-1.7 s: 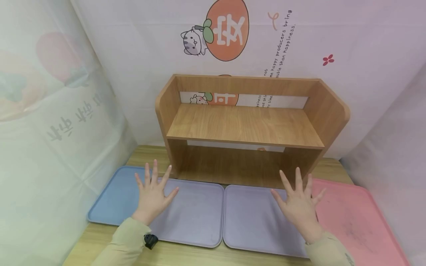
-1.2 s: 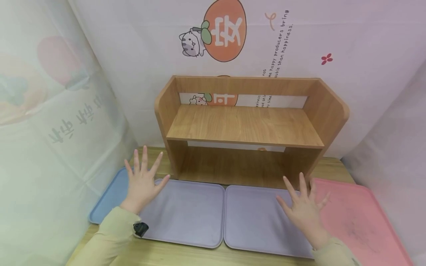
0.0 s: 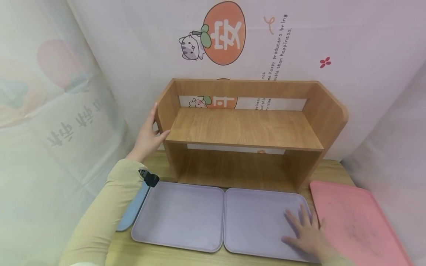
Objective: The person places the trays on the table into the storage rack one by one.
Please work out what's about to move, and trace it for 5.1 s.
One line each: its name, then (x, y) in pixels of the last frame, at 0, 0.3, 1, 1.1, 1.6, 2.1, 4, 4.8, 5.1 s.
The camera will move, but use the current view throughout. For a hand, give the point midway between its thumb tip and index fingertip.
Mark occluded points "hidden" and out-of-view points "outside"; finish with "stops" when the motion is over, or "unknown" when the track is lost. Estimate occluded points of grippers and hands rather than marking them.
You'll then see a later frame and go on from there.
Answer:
light purple tray: (267, 222) (267, 222) (267, 222) (267, 222) (269, 221) (272, 222) hidden (233, 198) (227, 185)
right hand: (288, 223) (290, 229) (298, 224) (300, 223) (304, 218) (312, 217) unknown

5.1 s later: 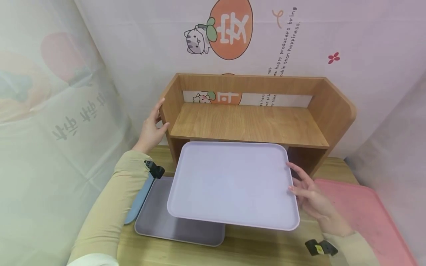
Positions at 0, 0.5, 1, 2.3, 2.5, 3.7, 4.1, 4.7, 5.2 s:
light purple tray: (233, 182) (235, 163) (237, 148) (234, 135) (234, 134) (231, 143) (228, 137) (217, 135) (211, 131)
right hand: (292, 176) (294, 166) (291, 158) (289, 142) (291, 139) (284, 154) (273, 156) (260, 156) (251, 152)

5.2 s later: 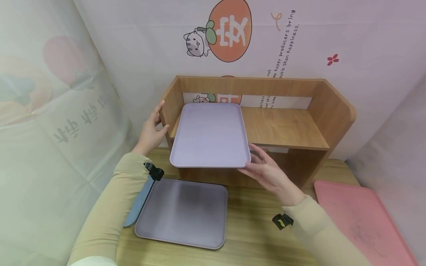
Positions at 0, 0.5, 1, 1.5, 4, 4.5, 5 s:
pink tray: (360, 227) (360, 227) (360, 227) (360, 227) hidden hidden (350, 220)
right hand: (251, 154) (244, 153) (241, 152) (247, 153) unknown

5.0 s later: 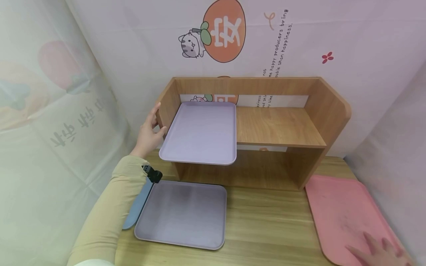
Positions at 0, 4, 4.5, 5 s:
pink tray: (347, 218) hidden hidden (334, 137)

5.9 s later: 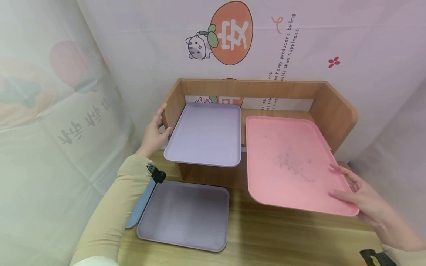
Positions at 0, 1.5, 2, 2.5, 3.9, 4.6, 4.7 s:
pink tray: (293, 159) (286, 142) (286, 142) (286, 138) stops
right hand: (334, 179) (334, 158) (341, 172) (337, 167) (330, 179) (270, 198) (264, 199)

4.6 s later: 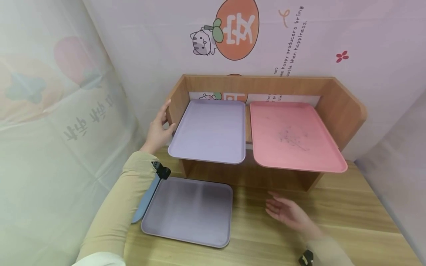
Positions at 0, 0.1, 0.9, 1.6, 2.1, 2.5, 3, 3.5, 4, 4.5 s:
light purple tray: (190, 210) (190, 210) (190, 210) (191, 211) (196, 211) (204, 214) (217, 217) (219, 215) stops
right hand: (277, 195) (270, 197) (233, 210) (225, 222) (231, 223) (240, 225) (254, 227) (258, 222) (260, 217) (259, 214)

